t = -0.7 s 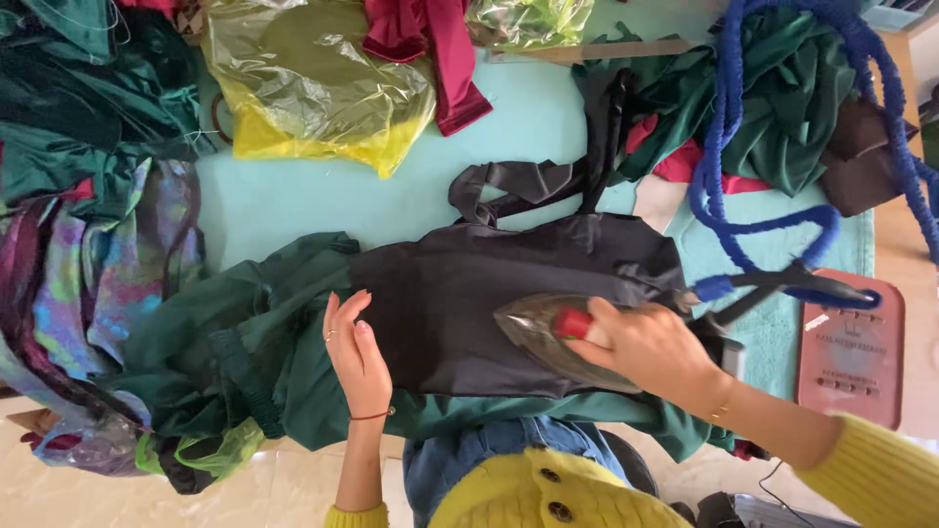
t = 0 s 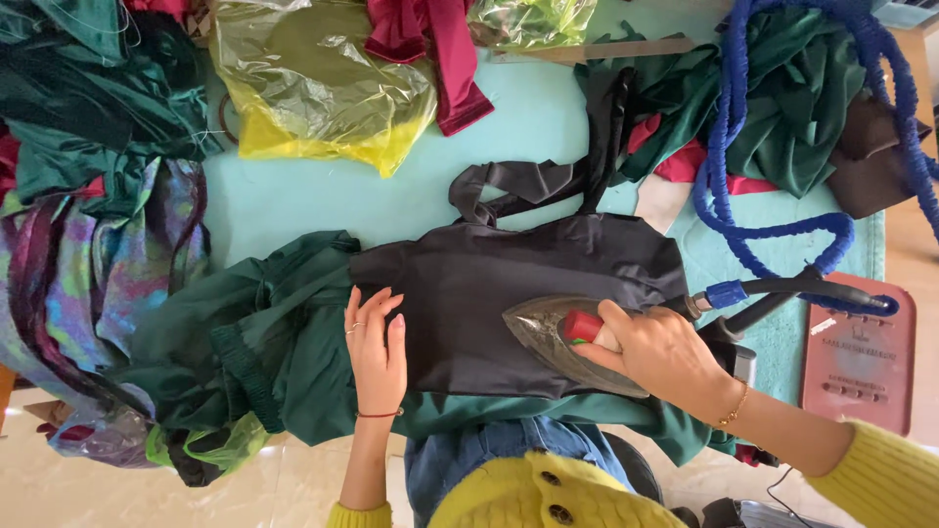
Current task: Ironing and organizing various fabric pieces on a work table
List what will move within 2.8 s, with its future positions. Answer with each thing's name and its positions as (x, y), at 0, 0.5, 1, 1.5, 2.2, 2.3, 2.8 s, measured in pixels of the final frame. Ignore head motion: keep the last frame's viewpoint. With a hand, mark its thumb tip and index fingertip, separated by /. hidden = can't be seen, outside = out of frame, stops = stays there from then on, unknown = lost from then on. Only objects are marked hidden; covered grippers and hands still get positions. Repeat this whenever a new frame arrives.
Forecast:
steam iron with red-tipped handle: (613, 346) (615, 348) (657, 361) (803, 380) (880, 364) (877, 365) (856, 369)
black satin fabric piece: (506, 301) (506, 301) (506, 301) (506, 301) (550, 180) (541, 135) (515, 133)
left hand: (399, 318)/(402, 301) (463, 349)/(461, 325) (521, 412)/(513, 380) (510, 387)/(502, 394) (520, 68)/(513, 71) (512, 71)/(490, 37) (391, 272)/(382, 259)
right hand: (581, 354)/(607, 326) (583, 358)/(611, 326) (623, 365)/(659, 342) (783, 353)/(816, 334) (891, 332)/(914, 311) (878, 327)/(908, 293) (559, 286)/(552, 264)

